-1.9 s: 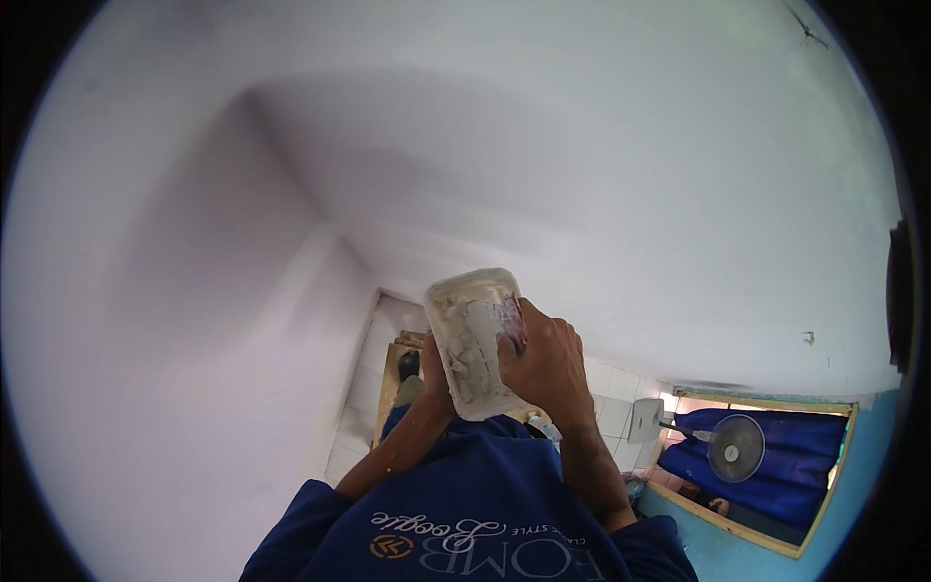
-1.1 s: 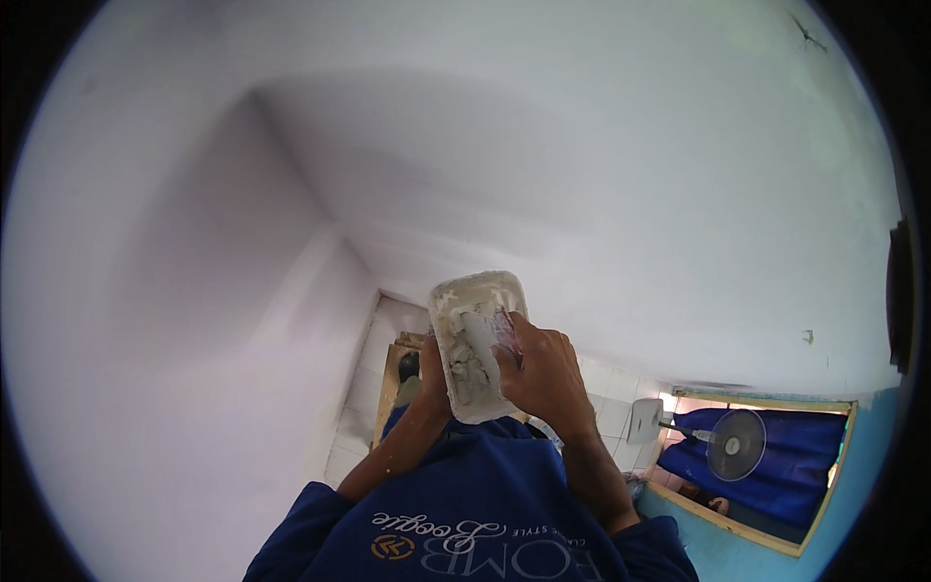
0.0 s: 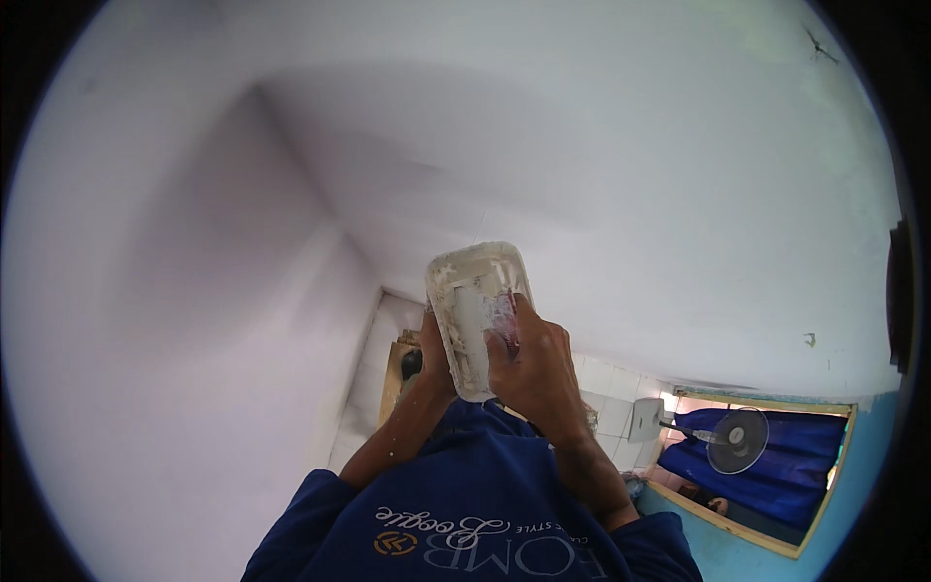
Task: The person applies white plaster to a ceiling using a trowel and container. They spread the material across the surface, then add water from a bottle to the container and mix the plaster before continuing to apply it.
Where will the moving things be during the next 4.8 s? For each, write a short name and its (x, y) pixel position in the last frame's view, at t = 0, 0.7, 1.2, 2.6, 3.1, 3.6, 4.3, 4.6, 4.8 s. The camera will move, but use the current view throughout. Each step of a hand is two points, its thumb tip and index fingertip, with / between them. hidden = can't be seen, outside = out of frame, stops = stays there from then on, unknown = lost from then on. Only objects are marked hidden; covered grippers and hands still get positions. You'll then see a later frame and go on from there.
pink plaster-covered scraper: (502, 319) (490, 292) (506, 293) (523, 291) (509, 300) (498, 307) (516, 287) (484, 299) (497, 316)
right hand: (496, 332)/(508, 305) (485, 305)/(493, 277) (503, 309)/(510, 282) (514, 305)/(517, 285) (502, 316)/(508, 289) (491, 322)/(501, 293) (508, 301)/(517, 279) (488, 316)/(492, 288) (497, 328)/(502, 302)

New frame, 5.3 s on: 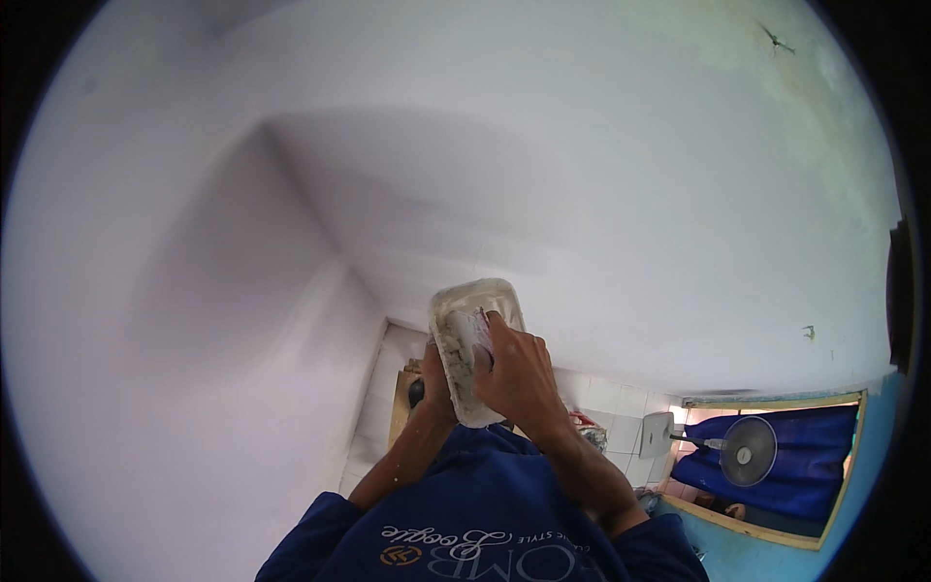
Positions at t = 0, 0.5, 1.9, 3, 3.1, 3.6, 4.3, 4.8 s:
rectangular plastic plaster tub: (479, 351) (475, 347) (465, 340) (459, 345) stops
pink plaster-covered scraper: (482, 335) (478, 337) (475, 333) (480, 332) (484, 332) (475, 329) (477, 329) (458, 320)
left hand: (432, 327)/(470, 313) (427, 326)/(464, 312) (416, 321)/(457, 303) (412, 325)/(454, 307) (410, 324)/(452, 306) (409, 321)/(451, 303) (407, 324)/(448, 304) (406, 324)/(443, 304)
right hand: (480, 349)/(488, 324) (474, 352)/(483, 323) (471, 344)/(478, 314) (473, 346)/(478, 325) (477, 343)/(481, 320) (469, 340)/(474, 318) (467, 342)/(474, 320) (450, 336)/(459, 318)

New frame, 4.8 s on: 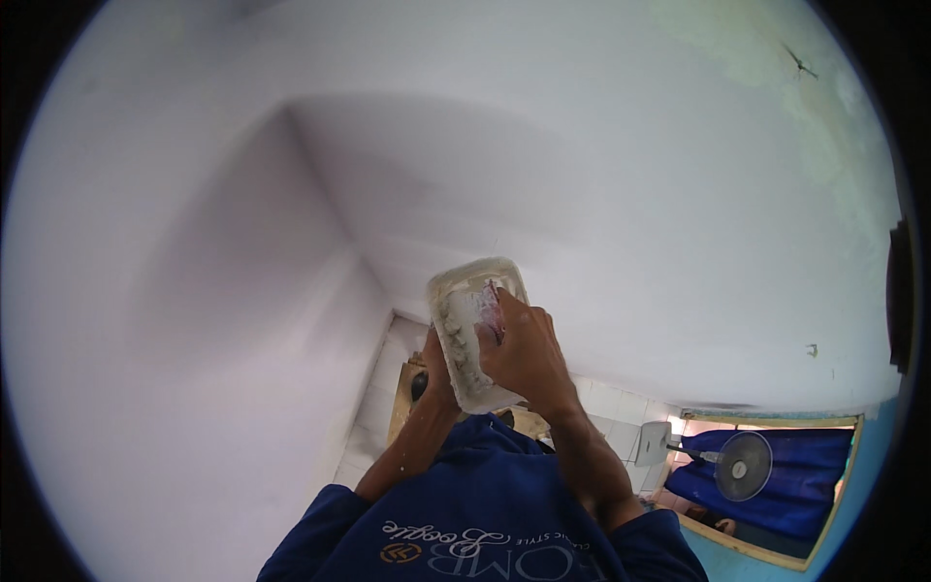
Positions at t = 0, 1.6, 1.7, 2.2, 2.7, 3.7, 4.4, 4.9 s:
rectangular plastic plaster tub: (480, 335) (470, 350) (463, 348) (457, 346) (454, 338) (465, 336) stops
pink plaster-covered scraper: (490, 311) (469, 328) (477, 336) (478, 325) (484, 325) (486, 311) (492, 309) (474, 308)
left hand: (431, 314)/(469, 295) (417, 332)/(448, 313) (416, 330)/(451, 310) (414, 326)/(453, 306) (410, 321)/(449, 301) (418, 317)/(458, 298) (417, 317)/(453, 298) (417, 318)/(450, 299)
right hand: (482, 328)/(491, 309) (463, 343)/(471, 315) (466, 353)/(474, 324) (465, 339)/(474, 318) (468, 339)/(478, 317) (483, 321)/(486, 303) (478, 326)/(485, 308) (468, 324)/(476, 308)

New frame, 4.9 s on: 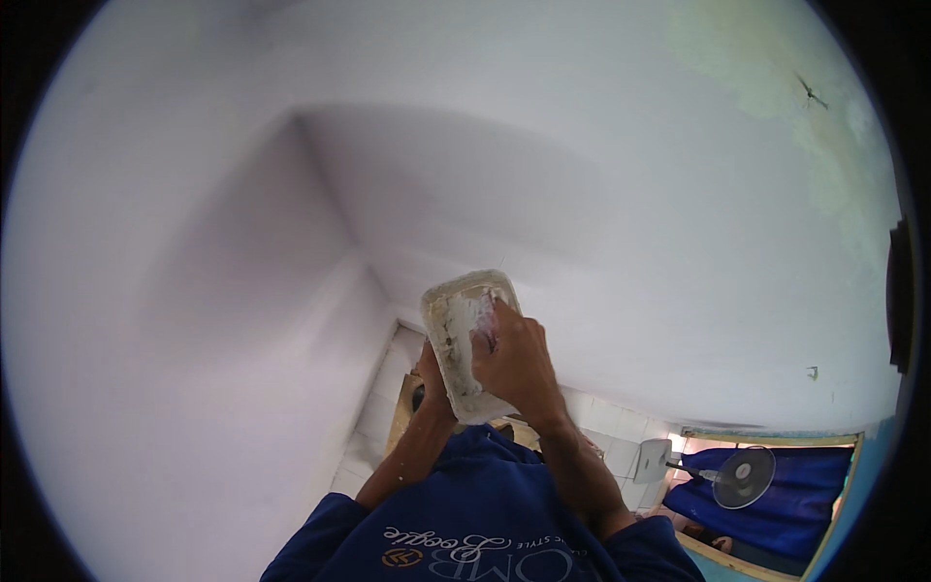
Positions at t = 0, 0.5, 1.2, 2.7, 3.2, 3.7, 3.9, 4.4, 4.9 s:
pink plaster-covered scraper: (486, 320) (473, 328) (497, 326) (526, 311) (506, 318) (474, 321) (499, 316) (485, 317) (476, 326)
right hand: (480, 336)/(487, 320) (472, 345)/(479, 322) (486, 340)/(493, 325) (516, 326)/(523, 322) (492, 332)/(498, 319) (471, 333)/(481, 321) (485, 329)/(493, 314) (476, 324)/(482, 314) (467, 340)/(478, 328)

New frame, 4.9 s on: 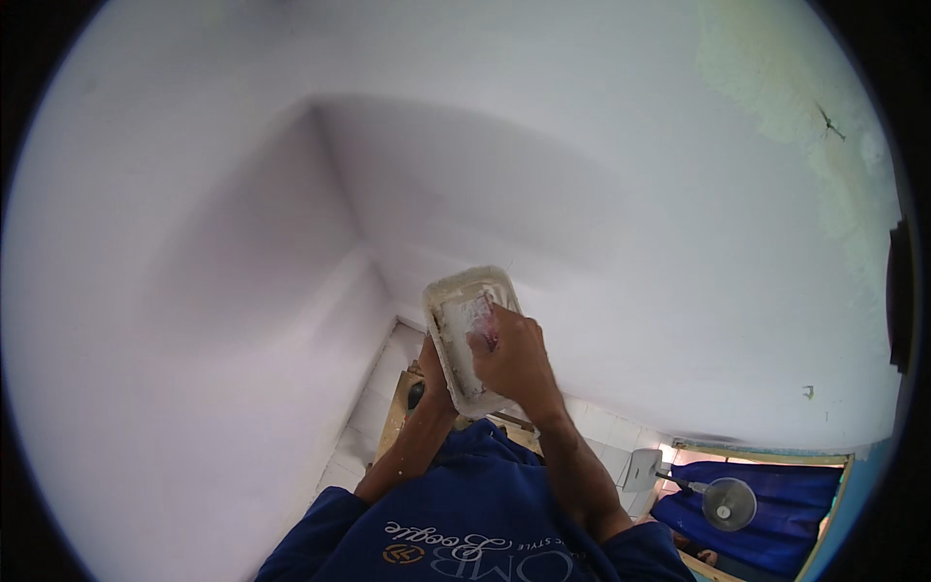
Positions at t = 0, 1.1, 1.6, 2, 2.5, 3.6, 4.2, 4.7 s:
pink plaster-covered scraper: (484, 322) (492, 316) (505, 320) (526, 317) (522, 319) (481, 319) (493, 330) (490, 331)
right hand: (475, 334)/(486, 323) (482, 329)/(490, 319) (493, 334)/(504, 323) (507, 334)/(517, 328) (504, 331)/(509, 323) (474, 332)/(484, 324) (477, 341)/(492, 334) (479, 346)/(494, 339)

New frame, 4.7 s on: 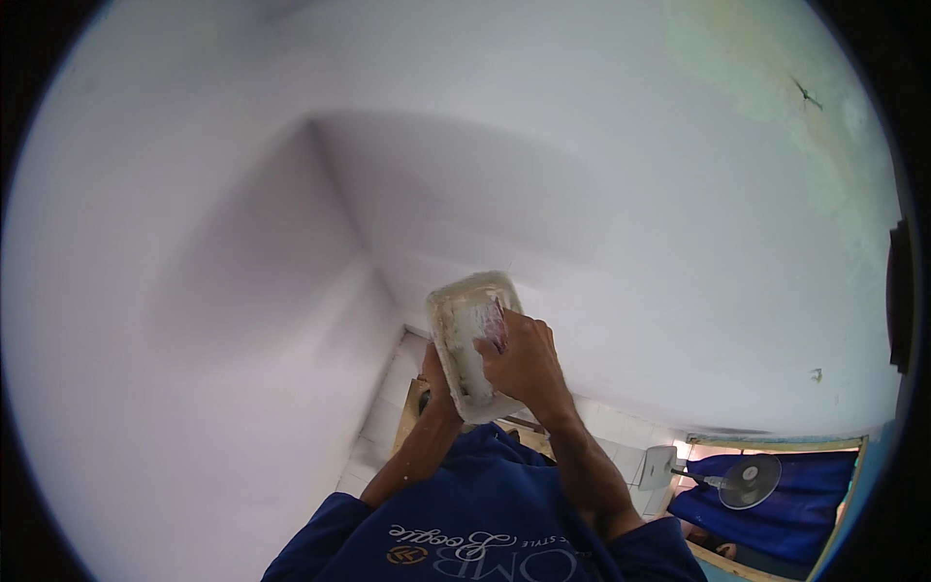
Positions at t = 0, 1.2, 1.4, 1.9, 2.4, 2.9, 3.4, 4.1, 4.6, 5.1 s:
rectangular plastic plaster tub: (479, 346) (479, 344) (485, 353) (469, 345) (478, 329) (482, 327) (462, 335) (462, 332) (465, 345) (464, 332)
pink plaster-covered scraper: (495, 326) (501, 318) (507, 317) (522, 314) (499, 302) (498, 298) (496, 302) (481, 310) (483, 308) (485, 302)
left hand: (433, 331)/(471, 313) (431, 327)/(468, 308) (436, 332)/(471, 314) (422, 331)/(458, 310) (432, 310)/(473, 292) (434, 308)/(479, 293) (417, 316)/(460, 298) (420, 316)/(463, 298) stops
right hand: (484, 342)/(499, 334) (491, 332)/(504, 326) (494, 333)/(508, 327) (511, 329)/(520, 322) (495, 319)/(505, 313) (488, 317)/(501, 308) (479, 323)/(491, 315) (471, 320)/(481, 313) (471, 325)/(483, 317) (472, 316)/(484, 307)

